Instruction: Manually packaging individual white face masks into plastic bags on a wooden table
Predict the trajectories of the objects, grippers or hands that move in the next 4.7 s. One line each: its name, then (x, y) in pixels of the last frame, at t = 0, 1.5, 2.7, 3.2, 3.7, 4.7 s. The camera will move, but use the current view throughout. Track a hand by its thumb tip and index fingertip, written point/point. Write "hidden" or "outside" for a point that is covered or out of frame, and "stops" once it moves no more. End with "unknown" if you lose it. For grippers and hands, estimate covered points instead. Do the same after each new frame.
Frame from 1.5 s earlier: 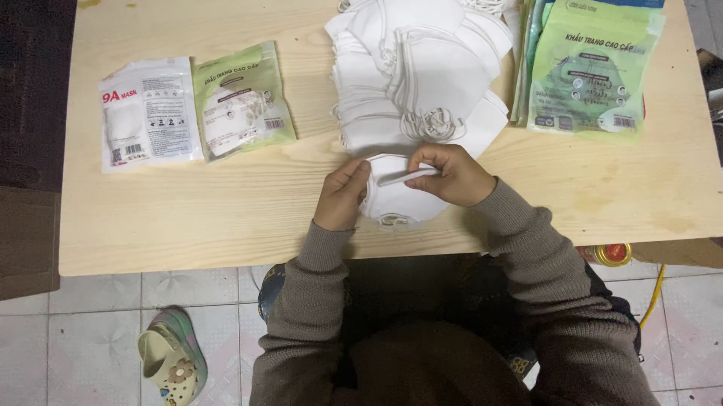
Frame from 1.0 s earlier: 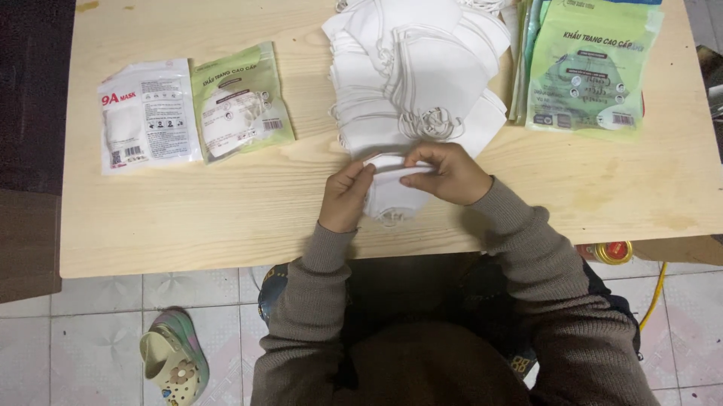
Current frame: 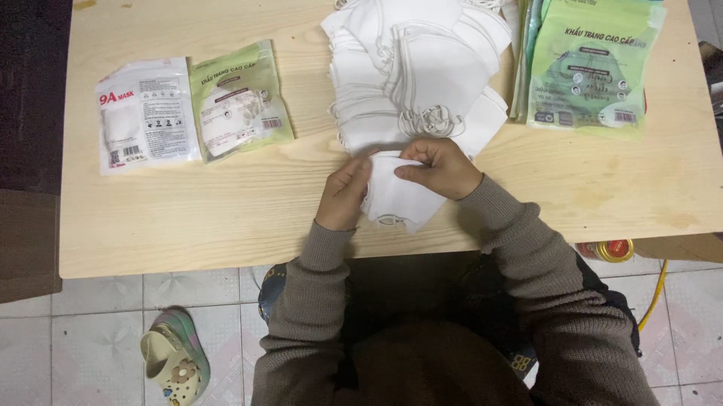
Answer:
stack of white face masks: (399, 189) (281, 158) (379, 162) (384, 155) (385, 163) (390, 163)
white face mask: hidden (443, 75) (448, 78) (440, 95) (404, 157) (393, 161)
left hand: (362, 159)/(375, 149) (236, 158)/(227, 139) (344, 140)/(348, 122) (355, 134)/(356, 117) (356, 131)/(356, 135) (352, 131)/(367, 119)
right hand: (396, 174)/(399, 164) (376, 143)/(378, 131) (454, 72)/(453, 41) (469, 76)/(465, 67) (414, 137)/(421, 122) (400, 136)/(403, 127)

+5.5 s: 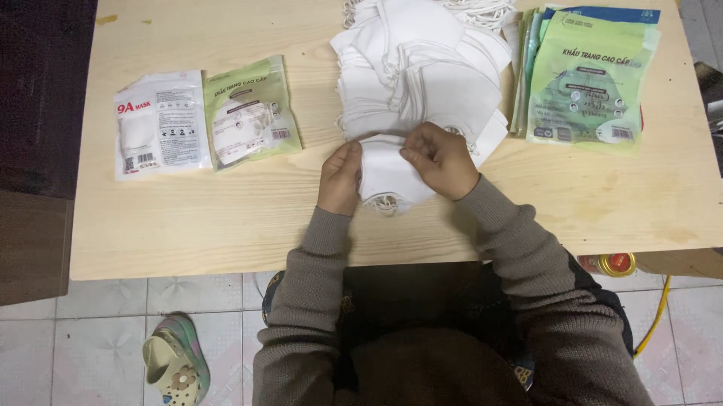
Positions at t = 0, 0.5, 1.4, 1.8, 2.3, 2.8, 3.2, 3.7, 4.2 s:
white face mask: hidden (457, 96) (449, 108) (416, 166) (400, 172) hidden hidden hidden hidden
white face mask: hidden hidden hidden hidden hidden (449, 97) (447, 103) (451, 133) (405, 164)
left hand: (357, 139)/(373, 137) (365, 140)/(374, 130) (352, 147)/(356, 131) (349, 147)/(355, 132) (361, 149)/(368, 132) stops
right hand: (405, 150)/(407, 148) (419, 127)/(422, 123) (478, 93)/(475, 85) (422, 139)/(422, 134) (402, 146)/(405, 139) (454, 107)/(476, 70) (465, 103)/(477, 82) (474, 105)/(484, 92) (413, 139)/(414, 125)

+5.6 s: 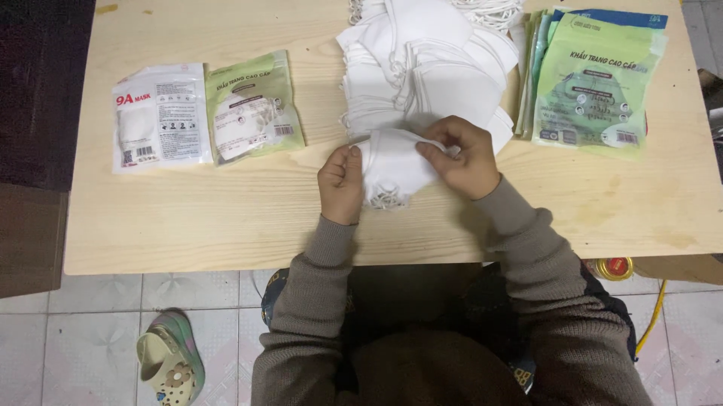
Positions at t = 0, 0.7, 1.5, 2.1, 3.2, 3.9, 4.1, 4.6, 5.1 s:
white face mask: (403, 162) (408, 169) (415, 172) (426, 179) hidden hidden hidden hidden hidden
white face mask: hidden hidden hidden hidden (451, 95) (448, 103) (449, 106) (443, 134) (424, 148)
left hand: (349, 146)/(364, 147) (353, 148)/(366, 145) (372, 154)/(377, 139) (368, 153)/(372, 137) (377, 161)/(388, 153) (380, 162)/(386, 150) (380, 162)/(383, 145) (377, 159)/(376, 140) (352, 145)/(371, 139)
right hand: (419, 145)/(425, 136) (417, 146)/(422, 139) (418, 145)/(421, 140) (434, 155)/(431, 148) (458, 109)/(488, 65) (478, 102)/(484, 96) (485, 92)/(489, 91) (464, 111)/(470, 110) (445, 131)/(449, 121)

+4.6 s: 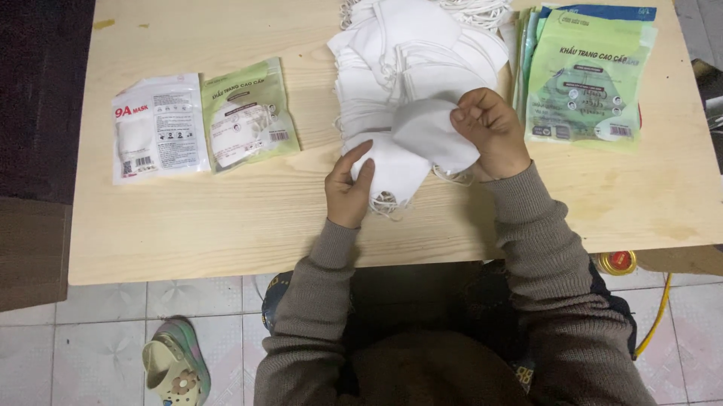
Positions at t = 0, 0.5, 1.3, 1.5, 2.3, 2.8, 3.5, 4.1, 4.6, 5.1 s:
white face mask: (434, 135) (415, 150) hidden hidden hidden hidden hidden hidden hidden hidden
white face mask: hidden hidden (443, 97) (443, 97) (415, 152) (397, 163) hidden hidden hidden hidden
white face mask: hidden hidden hidden hidden hidden hidden (442, 94) (439, 102) (409, 153) (396, 161)
left hand: (370, 162)/(368, 144) (344, 150)/(363, 142) (369, 152)/(358, 178) (367, 151)/(368, 169) (346, 153)/(354, 144) (350, 153)/(359, 142) (356, 151)/(368, 153) (349, 151)/(359, 142) stops
right hand: (454, 111)/(460, 110) (435, 132)/(439, 122) (452, 109)/(482, 67) (454, 110)/(483, 69) (437, 126)/(439, 117) (414, 138)/(416, 133) (455, 108)/(482, 69) (478, 92)/(476, 86) (435, 129)/(434, 125) (417, 141)/(418, 140)

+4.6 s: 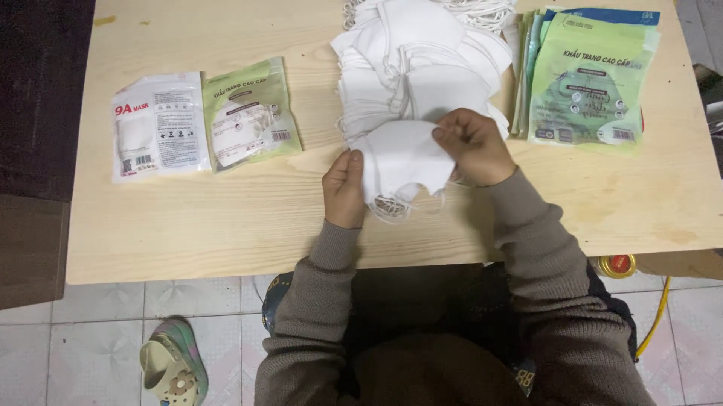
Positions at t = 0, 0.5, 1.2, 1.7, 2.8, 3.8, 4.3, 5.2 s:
white face mask: (411, 156) (398, 163) hidden hidden hidden hidden hidden hidden
white face mask: hidden hidden (443, 96) (451, 96) (400, 164) hidden hidden hidden
white face mask: hidden hidden hidden hidden (445, 92) (439, 105) (424, 141) (402, 166)
right hand: (437, 132)/(436, 128) (419, 143)/(420, 142) (450, 108)/(480, 66) (485, 83)/(489, 82) (428, 128)/(427, 124) (470, 94)/(476, 89) (456, 110)/(460, 106) (448, 104)/(462, 86)

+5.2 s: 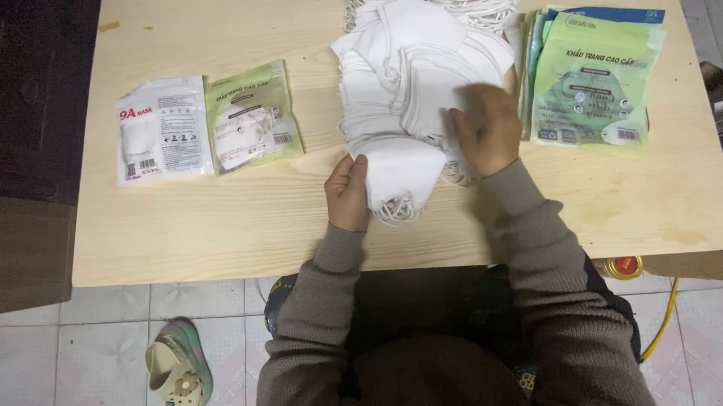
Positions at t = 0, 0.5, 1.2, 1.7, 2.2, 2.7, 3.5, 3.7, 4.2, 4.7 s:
white face mask: (443, 90) (443, 90) (450, 117) (404, 167) (404, 171) hidden hidden hidden hidden hidden
white face mask: hidden hidden hidden hidden hidden (445, 96) (410, 165) (405, 170) (401, 173) hidden
right hand: (448, 108)/(462, 89) (455, 119)/(474, 88) (486, 95)/(491, 92) (422, 146)/(421, 140) (446, 112)/(452, 100) (460, 119)/(477, 90) (422, 145)/(424, 128) (422, 151)/(424, 136) (407, 156)/(414, 138) (400, 158)/(400, 154)

